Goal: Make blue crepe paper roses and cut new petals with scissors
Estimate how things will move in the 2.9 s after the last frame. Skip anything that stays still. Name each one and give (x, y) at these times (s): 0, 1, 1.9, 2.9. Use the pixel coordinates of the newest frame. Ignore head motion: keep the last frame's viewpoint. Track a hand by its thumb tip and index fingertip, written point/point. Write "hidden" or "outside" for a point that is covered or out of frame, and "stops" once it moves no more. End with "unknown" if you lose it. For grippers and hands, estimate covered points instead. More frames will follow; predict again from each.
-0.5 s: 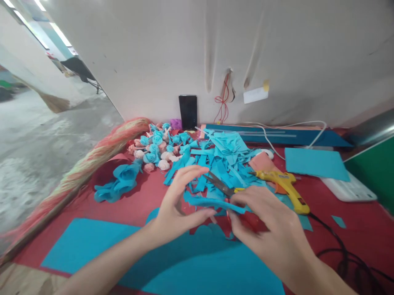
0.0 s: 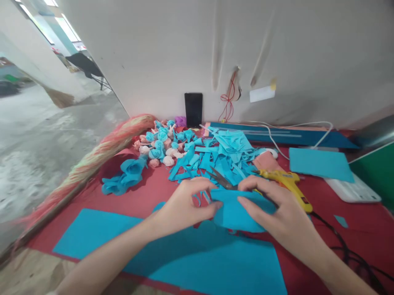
small blue crepe paper petal piece: (240, 211) (140, 194) (137, 210) (137, 210)
long blue crepe paper sheet: (182, 256) (164, 261) (167, 253) (167, 253)
left hand: (219, 202)/(218, 199) (123, 230)/(122, 229) (137, 229)/(145, 227) (179, 259)/(189, 255)
right hand: (242, 194)/(242, 198) (139, 188)/(145, 185) (155, 202)/(157, 202) (225, 250)/(225, 257)

